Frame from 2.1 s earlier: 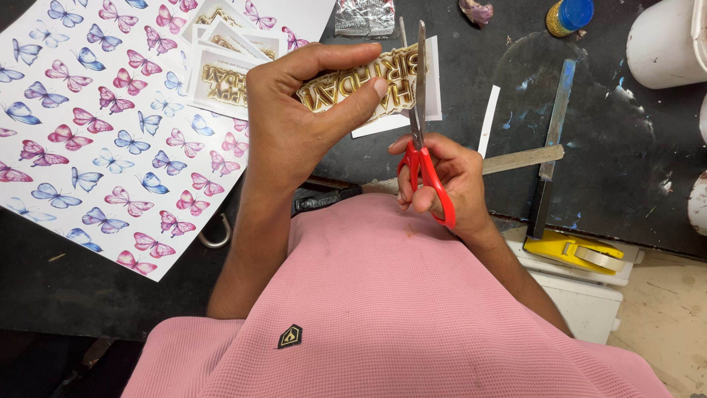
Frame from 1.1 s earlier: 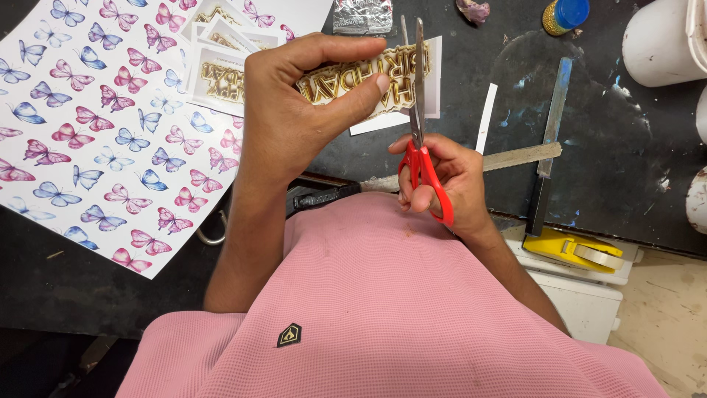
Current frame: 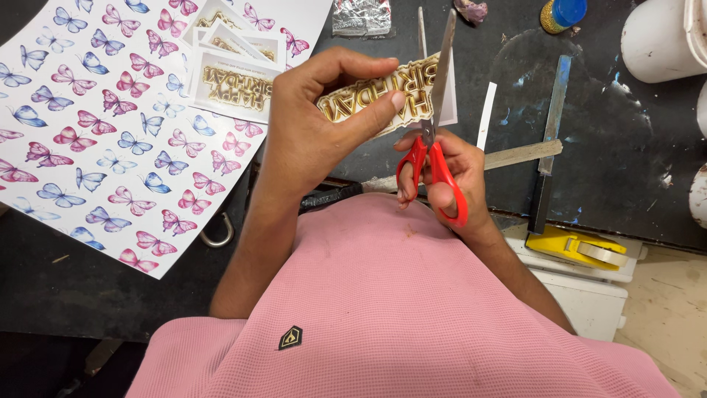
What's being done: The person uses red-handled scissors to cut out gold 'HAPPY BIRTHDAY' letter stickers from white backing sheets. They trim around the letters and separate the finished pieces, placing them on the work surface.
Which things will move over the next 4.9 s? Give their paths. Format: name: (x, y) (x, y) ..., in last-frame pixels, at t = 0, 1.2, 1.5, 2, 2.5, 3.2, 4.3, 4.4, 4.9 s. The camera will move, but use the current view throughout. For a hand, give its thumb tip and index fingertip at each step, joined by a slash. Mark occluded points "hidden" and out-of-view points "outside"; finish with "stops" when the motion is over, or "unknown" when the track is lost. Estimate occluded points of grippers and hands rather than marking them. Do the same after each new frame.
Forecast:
red-handled scissors: (430, 142) (425, 138) (417, 143) (324, 140) (444, 138) (440, 144) (433, 152) stops
gold HAPPY BIRTHDAY cutout: (381, 95) (392, 101) (387, 96) (274, 134) (403, 119) (424, 132) (415, 140) (416, 138) (419, 133)
left hand: (397, 99)/(393, 70) (402, 105)/(384, 82) (391, 109)/(367, 88) (259, 120)/(247, 133) (396, 86)/(388, 35) (423, 77)/(414, 62) (409, 90)/(398, 78) (411, 89)/(398, 77) (410, 81)/(399, 70)
right hand: (446, 197)/(402, 147) (435, 194)/(398, 142) (428, 191)/(393, 145) (342, 192)/(293, 135) (451, 170)/(409, 99) (467, 187)/(391, 131) (448, 194)/(389, 132) (445, 193)/(389, 130) (438, 188)/(391, 124)

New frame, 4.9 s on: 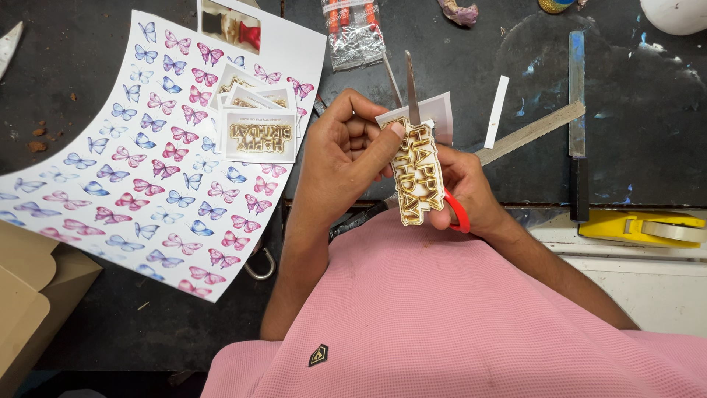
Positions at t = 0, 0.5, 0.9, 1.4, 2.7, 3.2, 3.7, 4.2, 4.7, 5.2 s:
red-handled scissors: (442, 186) (438, 177) (429, 158) (429, 157) (434, 151) (431, 150) stops
gold HAPPY BIRTHDAY cutout: (416, 171) (410, 166) (401, 161) (395, 163) (400, 143) (397, 139) (367, 114) (367, 121) (368, 120) (362, 121)
left hand: (397, 128)/(387, 120) (397, 126)/(387, 97) (391, 119)/(381, 87) (397, 126)/(389, 89) (409, 161)/(398, 79) (405, 156)/(392, 79) (370, 127)/(358, 87) (372, 131)/(366, 95) stops
right hand: (443, 221)/(400, 160) (440, 217)/(403, 156) (441, 207)/(405, 152) (447, 206)/(401, 157) (446, 201)/(410, 151) (442, 199)/(410, 151) (441, 198)/(405, 150) (443, 202)/(405, 154) stops

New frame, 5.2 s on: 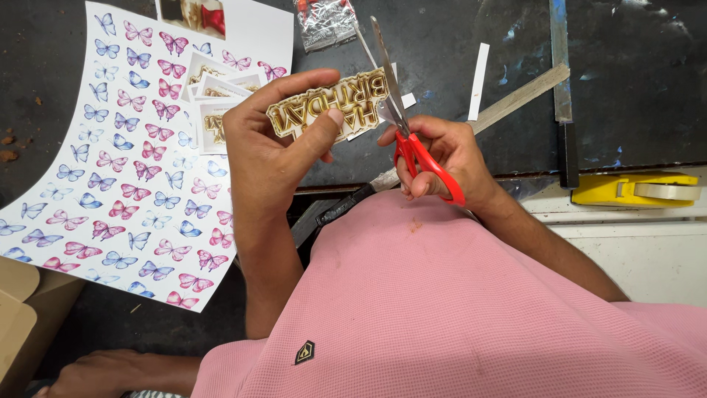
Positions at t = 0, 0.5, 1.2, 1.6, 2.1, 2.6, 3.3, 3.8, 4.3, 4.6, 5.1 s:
red-handled scissors: (404, 133) (406, 132) (403, 129) (405, 130) (406, 131) (407, 129) (409, 131) (412, 133) (423, 139) stops
gold HAPPY BIRTHDAY cutout: (329, 106) (333, 106) (334, 102) (338, 97) (340, 97) (333, 85) (336, 98) (343, 99) (358, 95) stops
left hand: (339, 115)/(333, 75) (341, 114)/(333, 77) (343, 111)/(336, 75) (344, 106)/(339, 71) (348, 103)/(343, 68) (335, 90)/(323, 53) (341, 103)/(333, 63) (346, 101)/(342, 53) (364, 101)/(361, 45) stops
right hand: (420, 191)/(386, 144) (424, 187)/(390, 131) (420, 181)/(389, 138) (414, 181)/(391, 140) (417, 179)/(392, 142) (419, 181)/(390, 141) (434, 185)/(389, 142) (433, 181)/(387, 130) (442, 193)/(400, 144) stops

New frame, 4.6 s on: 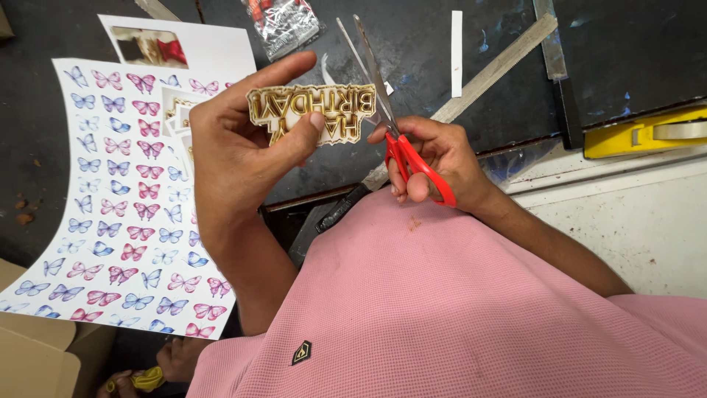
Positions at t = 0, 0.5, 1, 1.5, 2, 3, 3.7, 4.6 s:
red-handled scissors: (394, 134) (396, 132) (395, 135) (396, 133) (402, 115) (424, 88) (452, 70) (450, 70)
gold HAPPY BIRTHDAY cutout: (313, 112) (311, 112) (304, 105) (305, 96) (301, 102) (302, 100) (382, 111) (390, 84)
left hand: (321, 115)/(306, 56) (324, 117)/(309, 57) (318, 104)/(297, 43) (317, 96)/(298, 42) (311, 103)/(295, 56) (308, 104)/(301, 76) (369, 106)/(377, 92) (381, 98)/(362, 65)
right hand: (420, 192)/(373, 138) (421, 191)/(376, 139) (415, 191)/(377, 143) (414, 192)/(377, 140) (407, 173)/(380, 119) (408, 125)/(400, 94) (419, 109)/(425, 71) (418, 115)/(421, 73)

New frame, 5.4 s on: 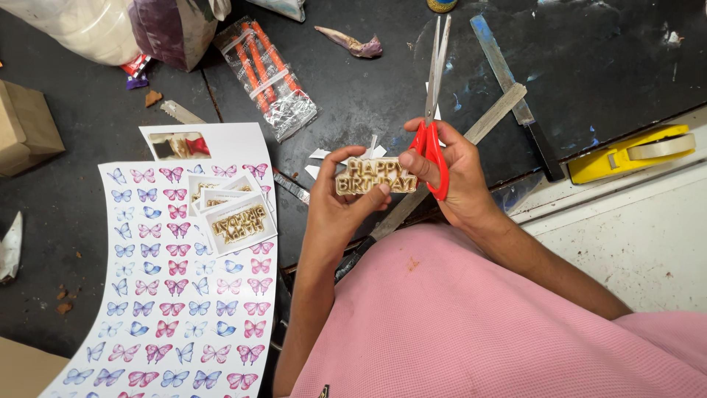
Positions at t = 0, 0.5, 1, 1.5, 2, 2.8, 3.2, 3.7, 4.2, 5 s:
red-handled scissors: (429, 125) (421, 126) (431, 120) (500, 87) (490, 33) (464, 89) (436, 139) (431, 131) (420, 139) (408, 152)
gold HAPPY BIRTHDAY cutout: (376, 177) (357, 167) (348, 183) (400, 127) (395, 81) (306, 39) stops
white HAPPY BIRTHDAY card: (240, 224) (240, 224) (240, 224) (240, 224) (236, 221) (193, 200) (304, 133) (246, 189) (204, 208) (202, 201)
white HAPPY BIRTHDAY card: hidden hidden hidden hidden hidden hidden (316, 201) hidden hidden (246, 207)
left hand: (384, 186)/(363, 150) (346, 169)/(347, 153) (367, 202)/(354, 155) (225, 205)/(185, 187) (248, 242)/(182, 223) (186, 203)/(165, 187) (270, 133)/(268, 115) (225, 181)/(211, 177) (177, 206)/(160, 200) (163, 203)/(160, 189)
right hand: (405, 156)/(406, 127) (395, 167)/(399, 133) (406, 156)/(413, 128) (459, 112)/(477, 87) (447, 69)/(465, 38) (443, 107)/(443, 91) (433, 177)/(415, 140) (416, 162)/(412, 138) (408, 172)/(405, 141) (398, 187)/(392, 153)

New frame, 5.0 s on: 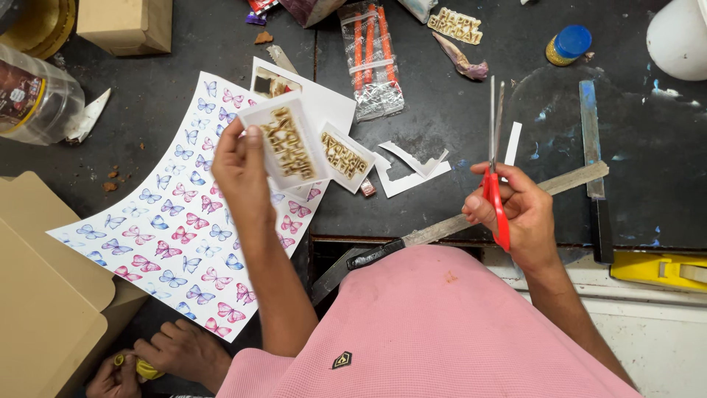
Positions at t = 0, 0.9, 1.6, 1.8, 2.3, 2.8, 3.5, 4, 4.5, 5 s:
red-handled scissors: (492, 174) (465, 198) (469, 195) (468, 195) (464, 195) (468, 197) (463, 196) (460, 196) (460, 195) (475, 196)
white HAPPY BIRTHDAY card: (285, 140) (431, 119) (441, 112) (439, 110) (438, 110) (451, 113) (448, 114) (447, 113) (443, 113) (454, 126)
left hand: (254, 127)/(254, 114) (416, 131)/(384, 100) (449, 152)/(408, 98) (447, 152)/(409, 102) (445, 149)/(410, 94) (450, 159)/(423, 91) (448, 157)/(419, 89) (447, 155)/(420, 89) (446, 154)/(413, 90) (461, 166)/(430, 121)
right hand: (469, 200)/(473, 168) (458, 232)/(446, 199) (463, 229)/(449, 196) (462, 227)/(450, 195) (454, 225)/(447, 197) (462, 233)/(448, 197) (454, 230)/(445, 197) (451, 228)/(443, 197) (450, 229)/(444, 196) (480, 235)/(453, 203)

